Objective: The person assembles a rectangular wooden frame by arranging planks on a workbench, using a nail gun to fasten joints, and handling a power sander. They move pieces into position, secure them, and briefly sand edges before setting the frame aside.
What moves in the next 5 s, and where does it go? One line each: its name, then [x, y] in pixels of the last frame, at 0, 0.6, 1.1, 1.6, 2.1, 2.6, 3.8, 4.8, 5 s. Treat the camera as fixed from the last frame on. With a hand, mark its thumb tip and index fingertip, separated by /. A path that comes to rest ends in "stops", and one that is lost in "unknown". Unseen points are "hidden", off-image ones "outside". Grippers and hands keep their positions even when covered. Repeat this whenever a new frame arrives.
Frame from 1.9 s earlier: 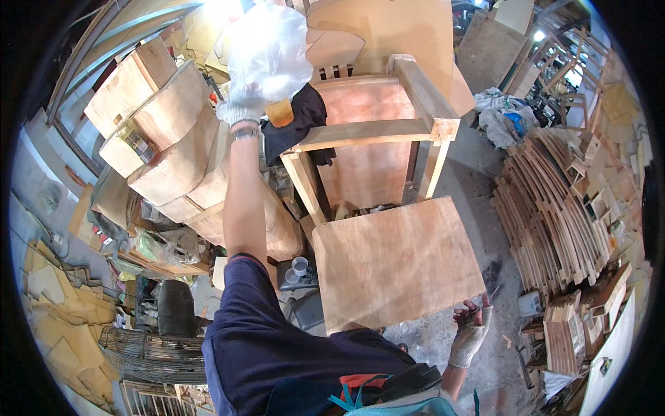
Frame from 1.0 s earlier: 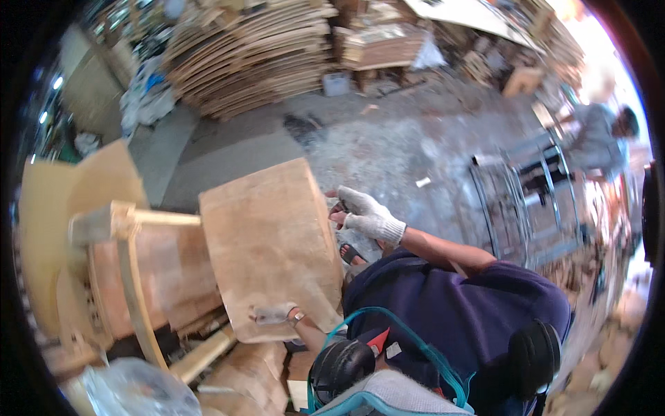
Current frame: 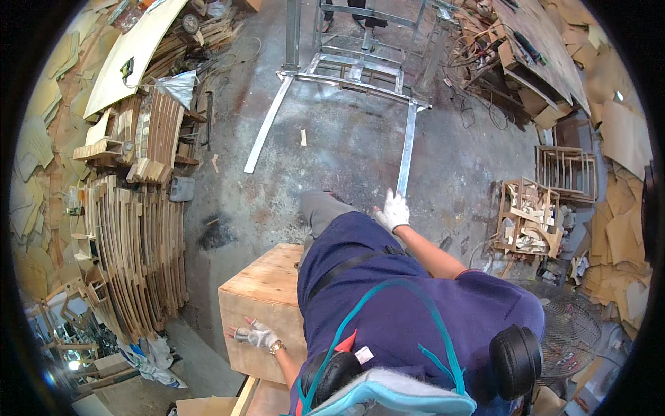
left hand: [249, 318]/[230, 326] [206, 290]/[183, 301] [176, 215]/[139, 238] [332, 158]/[288, 158] [425, 104]/[399, 84] [446, 66]/[428, 50] outside outside outside
right hand: [372, 209]/[388, 189] [380, 206]/[403, 192] [444, 207]/[458, 179] [447, 214]/[460, 200] [493, 197]/[510, 195] [488, 139]/[498, 137] [483, 9]/[485, 10] outside outside

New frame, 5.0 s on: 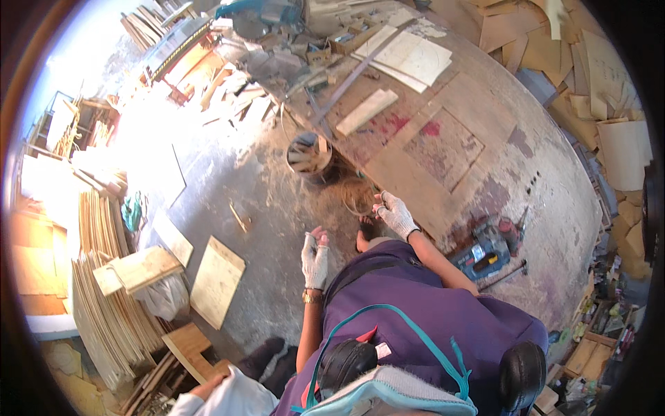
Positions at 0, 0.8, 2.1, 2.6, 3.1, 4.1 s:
black cloth face mask: hidden hidden hidden [399, 313] [431, 284] [435, 241]
left hand: [323, 235]/[320, 227] [339, 149]/[343, 147] [355, 246]/[360, 243] [371, 269]/[377, 264] [403, 271]/[422, 271] [445, 213]/[438, 214]
right hand: [375, 205]/[376, 198] [371, 195]/[371, 200] [352, 261]/[349, 258] [395, 331]/[394, 325] [422, 305]/[427, 297] [430, 264]/[428, 262]

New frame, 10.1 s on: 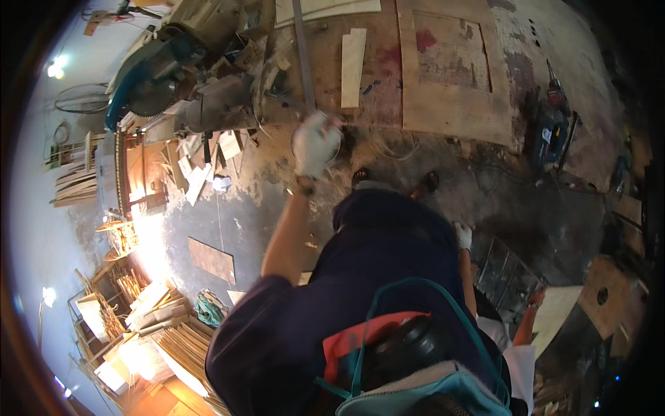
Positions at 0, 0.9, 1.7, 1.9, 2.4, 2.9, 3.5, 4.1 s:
yellow-green nail gun: hidden hidden hidden hidden hidden [439, 144] [461, 201] outside
thin air hose: [257, 88] [246, 101] [461, 291] [454, 290] [472, 320] [468, 306] [498, 300] [474, 387]
left hand: [339, 125]/[332, 121] [220, 45]/[225, 52] [420, 278]/[422, 270] [415, 261]/[415, 253] [440, 137]/[428, 130] [433, 153]/[428, 143] [448, 185]/[445, 188] outside
right hand: [455, 222]/[453, 223] [439, 212]/[437, 207] [506, 281]/[497, 267] [497, 295]/[491, 283] [503, 344]/[501, 328] [487, 316]/[481, 304] [493, 283]/[506, 276] [442, 342]/[510, 323]

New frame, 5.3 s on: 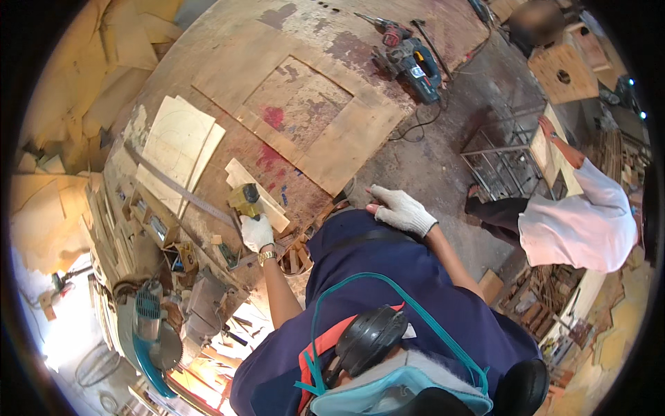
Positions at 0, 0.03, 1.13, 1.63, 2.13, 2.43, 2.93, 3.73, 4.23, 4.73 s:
plywood panel with rectangular cutout: [296, 102] [296, 102] [321, 97] [334, 111] [336, 118] [342, 110] [376, 120] [495, 324] [512, 325] [541, 336]
left hand: [260, 216]/[251, 219] [259, 214]/[249, 217] [344, 122]/[327, 106] [380, 148]/[360, 134] [320, 144]/[302, 142] [259, 144]/[260, 144] [275, 128]/[284, 119] [490, 204]/[484, 222] [475, 263]/[469, 274] [473, 263]/[461, 259]
right hand: [372, 209]/[371, 190] [372, 206]/[370, 187] [409, 209]/[414, 199] [408, 177]/[403, 180] [403, 157]/[395, 158] [404, 158]/[403, 168] [434, 206]/[438, 190] [478, 344]/[481, 334] [493, 368]/[499, 363] [509, 350]/[510, 353]

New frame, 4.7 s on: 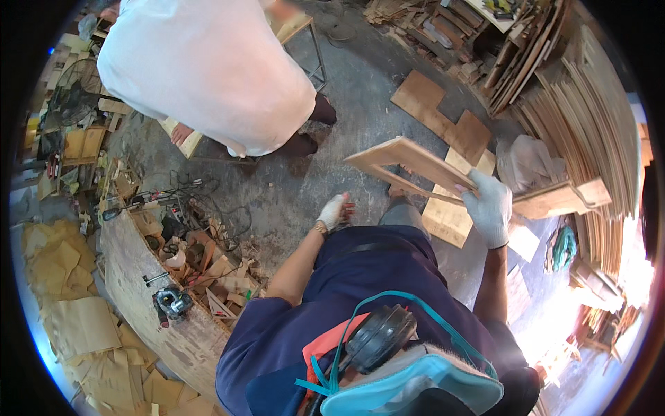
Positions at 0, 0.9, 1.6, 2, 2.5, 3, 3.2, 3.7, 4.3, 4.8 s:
plywood panel with rectangular cutout: [410, 172] [422, 39] outside outside outside [314, 18] [298, 29] [295, 47] [297, 43] [290, 31]
left hand: [344, 194]/[347, 199] [355, 185]/[357, 190] [333, 108]/[336, 110] [369, 119]/[374, 126] outside/[336, 0] [320, 29]/[318, 24] [311, 39]/[307, 37] [310, 54]/[306, 54] [314, 50]/[308, 47] [281, 32]/[281, 34]
right hand: [460, 188]/[470, 181] [458, 37]/[463, 39] outside outside outside outside outside outside outside outside

